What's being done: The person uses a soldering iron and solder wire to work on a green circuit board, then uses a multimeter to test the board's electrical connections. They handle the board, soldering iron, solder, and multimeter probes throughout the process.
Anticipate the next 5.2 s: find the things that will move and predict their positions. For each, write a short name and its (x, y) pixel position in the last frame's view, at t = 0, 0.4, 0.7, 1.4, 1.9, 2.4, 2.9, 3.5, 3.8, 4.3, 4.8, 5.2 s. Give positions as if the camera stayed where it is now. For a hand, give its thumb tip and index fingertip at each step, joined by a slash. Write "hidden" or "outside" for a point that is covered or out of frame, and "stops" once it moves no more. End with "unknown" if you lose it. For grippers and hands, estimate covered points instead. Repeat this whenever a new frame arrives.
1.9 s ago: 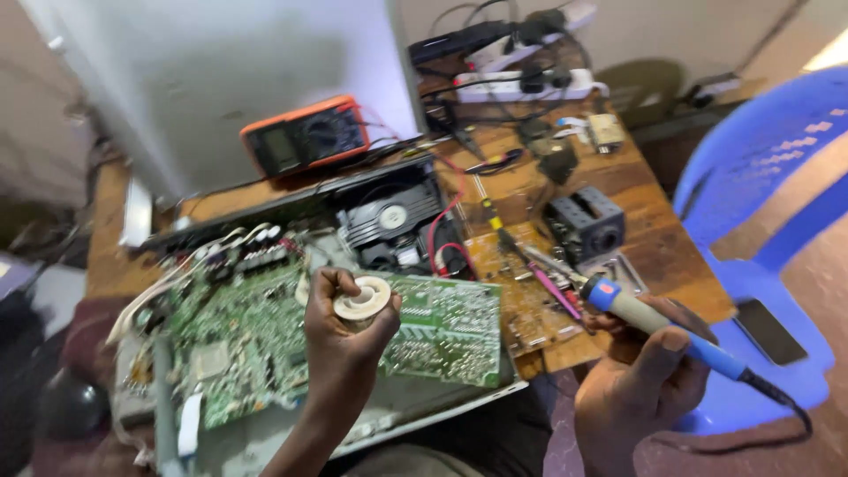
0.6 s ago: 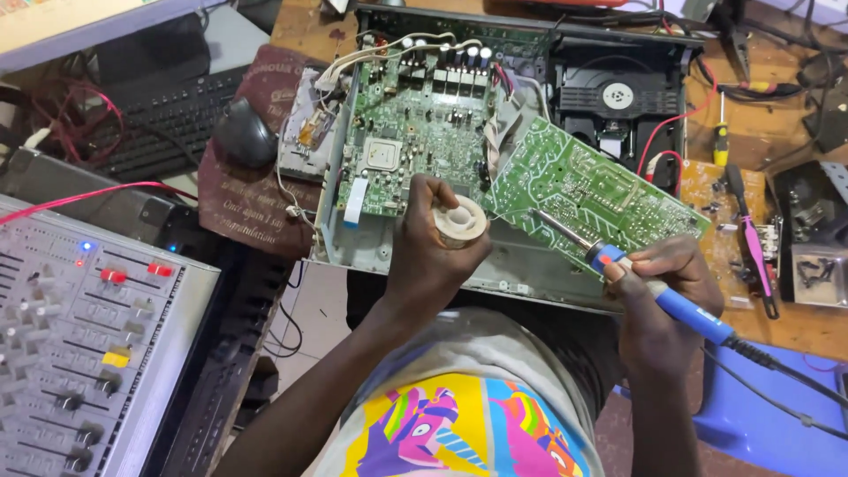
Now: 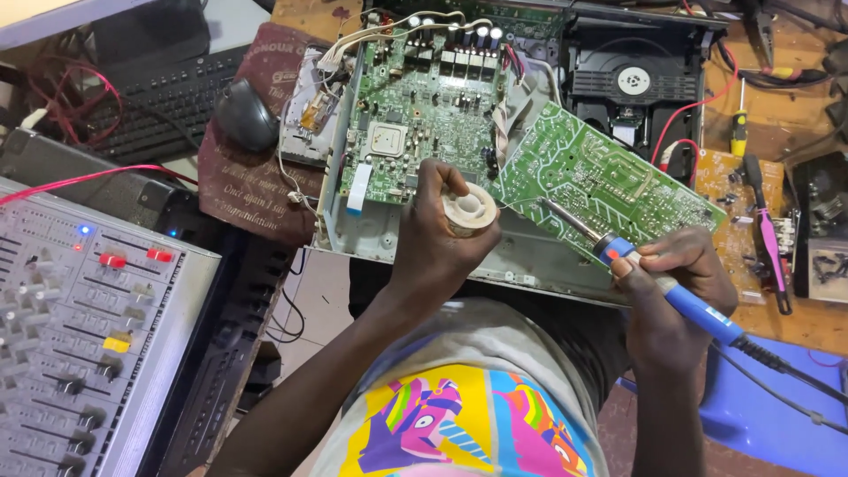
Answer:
blue-handled soldering iron: (652, 276) (646, 278) (646, 276) (645, 275) (651, 276) (648, 275) (650, 277) (653, 277) (674, 278) (677, 281) (673, 288) (669, 284)
white spool of solder wire: (469, 211) (473, 212) (477, 211) (481, 211) (480, 210) (485, 208) (489, 208) (491, 208) (484, 206) (489, 206) (475, 215) (480, 213)
left hand: (498, 225)/(460, 198) (500, 227)/(463, 200) (504, 227)/(467, 197) (505, 227)/(474, 197) (506, 227)/(472, 196) (510, 226)/(476, 196) (514, 226)/(483, 190) (510, 225)/(483, 194) (510, 223)/(476, 193) (517, 223)/(485, 194) (503, 229)/(469, 201) (506, 226)/(472, 202)
right hand: (622, 259)/(647, 270) (613, 261)/(641, 274) (613, 260)/(641, 271) (614, 260)/(644, 272) (618, 260)/(651, 271) (616, 257)/(646, 271) (614, 257)/(643, 271) (621, 259)/(651, 270) (645, 260)/(683, 275) (653, 260)/(679, 274) (649, 272)/(683, 282) (646, 263)/(672, 277)

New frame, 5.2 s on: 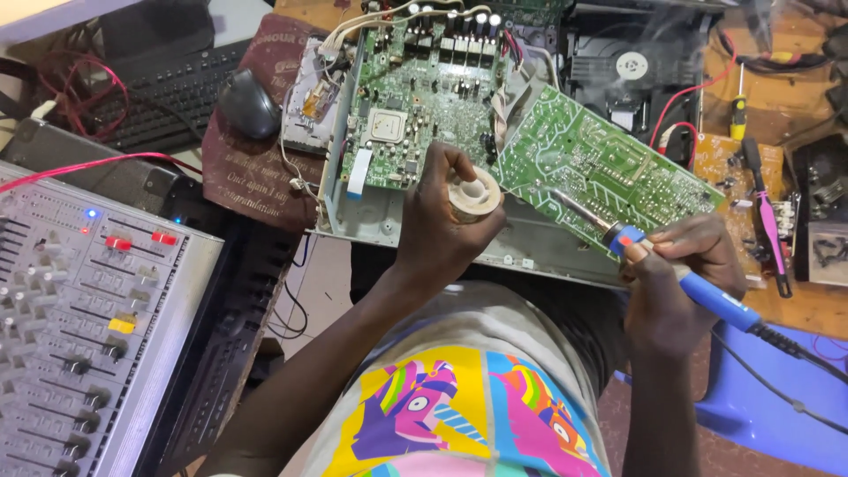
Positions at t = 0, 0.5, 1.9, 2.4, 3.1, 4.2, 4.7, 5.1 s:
blue-handled soldering iron: (660, 264) (646, 258) (644, 257) (644, 257) (654, 264) (667, 259) (671, 266) (659, 273)
right hand: (637, 244)/(662, 257) (621, 233)/(647, 250) (618, 234)/(643, 250) (616, 234)/(642, 250) (633, 245)/(656, 259) (645, 243)/(665, 264) (644, 246)/(669, 265) (627, 247)/(658, 271)

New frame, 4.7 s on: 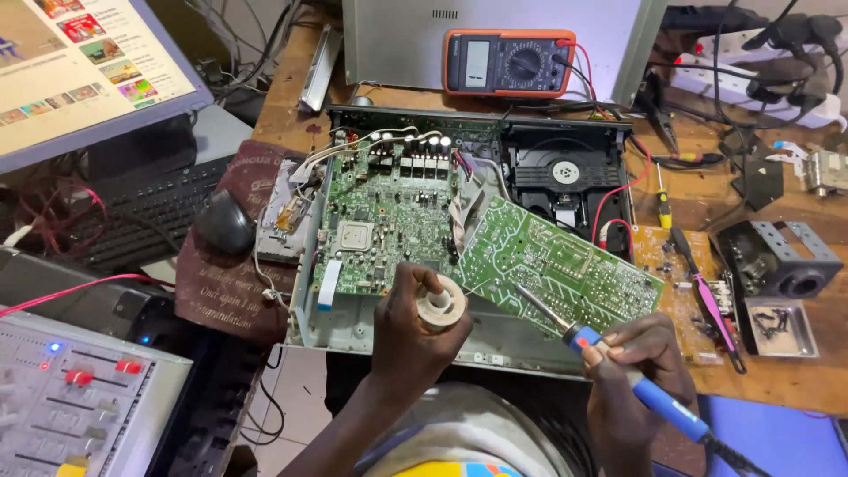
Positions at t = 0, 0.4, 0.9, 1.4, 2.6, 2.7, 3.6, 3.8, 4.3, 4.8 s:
blue-handled soldering iron: (617, 367) (609, 373) (598, 375) (614, 334) (610, 334) (610, 333) (607, 336) (607, 336) (615, 334) (607, 339)
right hand: (592, 348)/(615, 367) (578, 349)/(607, 372) (570, 352)/(593, 372) (587, 321)/(614, 326) (580, 319)/(607, 322) (580, 320)/(607, 323) (582, 325)/(605, 330) (583, 326)/(602, 330) (598, 322)/(617, 330) (585, 328)/(607, 336)

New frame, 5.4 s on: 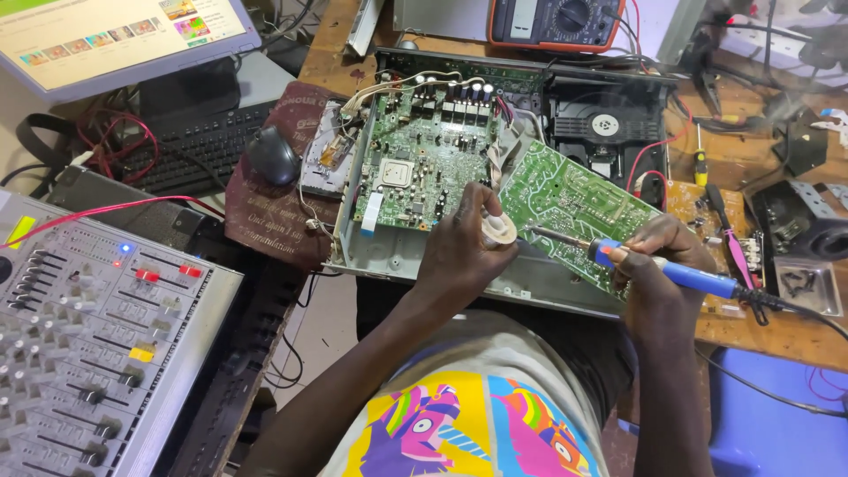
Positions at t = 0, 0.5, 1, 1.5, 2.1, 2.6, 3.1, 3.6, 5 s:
blue-handled soldering iron: (641, 264) (640, 265) (646, 266) (667, 269) (672, 272) (668, 270) (647, 271) stops
right hand: (623, 254)/(639, 256) (618, 254)/(639, 260) (625, 254)/(645, 260) (647, 257)/(671, 264) (648, 257)/(673, 264) (644, 256)/(667, 264) (623, 262)/(645, 265) stops

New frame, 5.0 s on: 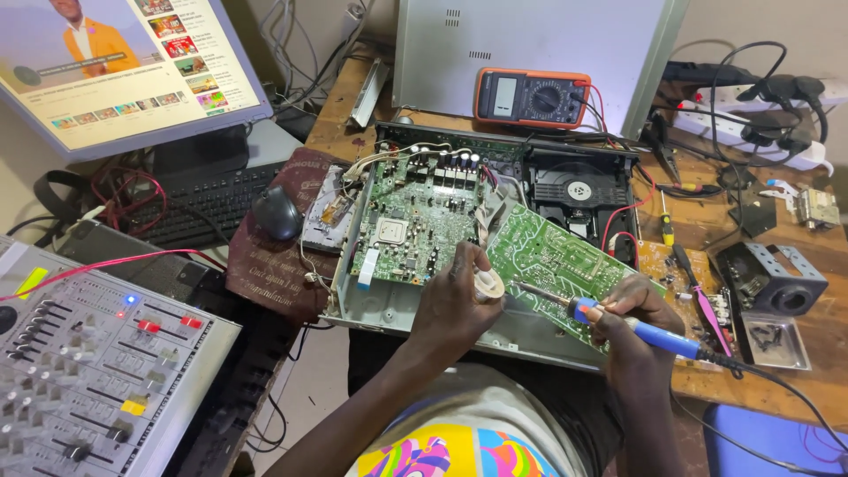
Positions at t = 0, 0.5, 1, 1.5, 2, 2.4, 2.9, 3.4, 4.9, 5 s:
blue-handled soldering iron: (615, 322) (611, 323) (610, 322) (626, 327) (641, 318) (619, 318) (627, 318) (640, 322) (657, 330) (656, 329)
white spool of solder wire: (488, 284) (487, 282) (486, 284) (485, 283) (480, 279) (492, 278) (486, 274) (465, 271) stops
left hand: (505, 299)/(487, 273) (504, 297)/(484, 272) (504, 301)/(485, 274) (504, 299)/(485, 272) (501, 295)/(478, 267) (505, 295)/(488, 266) (500, 289)/(486, 261) (491, 280)/(465, 262) stops
right hand: (595, 315)/(612, 317) (587, 314)/(608, 319) (586, 313)/(607, 319) (606, 315)/(626, 320) (622, 305)/(645, 315) (601, 307)/(621, 313) (606, 305)/(626, 315) (620, 308)/(641, 319) (643, 318)/(660, 329) (640, 317)/(658, 328)

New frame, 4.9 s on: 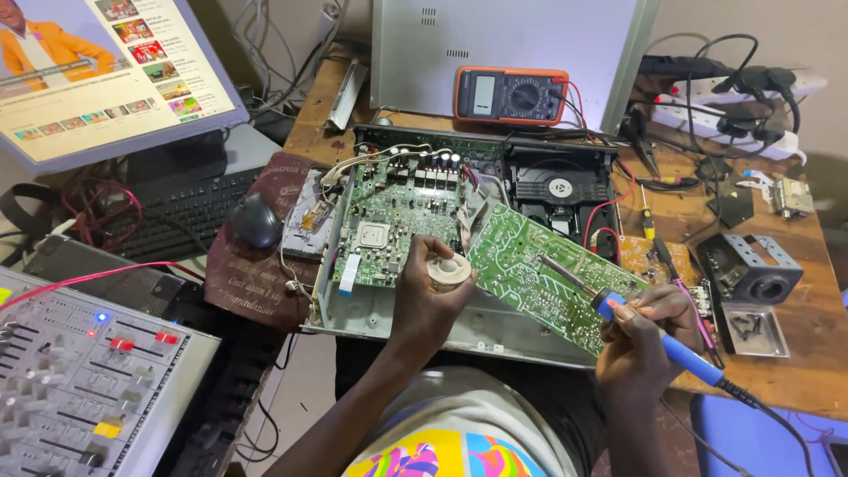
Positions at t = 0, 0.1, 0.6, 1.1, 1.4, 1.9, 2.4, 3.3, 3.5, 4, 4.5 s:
blue-handled soldering iron: (641, 327) (641, 327) (640, 327) (638, 328) (637, 328) (638, 329) (837, 391) (800, 335) stops
white spool of solder wire: (448, 272) (449, 270) (451, 271) (450, 270) (450, 270) (457, 272) (664, 261) (693, 299) (699, 300) (713, 216) (698, 204)
left hand: (476, 277)/(449, 262) (478, 278)/(451, 262) (480, 277)/(454, 263) (478, 276)/(452, 263) (478, 276)/(454, 263) (486, 276)/(459, 263) (692, 279)/(667, 252) (720, 328)/(690, 290) (716, 333)/(694, 288) (718, 242)/(713, 211) (698, 222)/(696, 185)
right hand: (627, 315)/(644, 325) (625, 314)/(643, 325) (626, 313)/(641, 325) (622, 313)/(640, 325) (622, 312)/(639, 323) (627, 314)/(643, 326) (844, 368)/outside (815, 334)/(822, 333) (808, 348)/(781, 341) (758, 324)/(769, 330) (733, 228)/(744, 219)

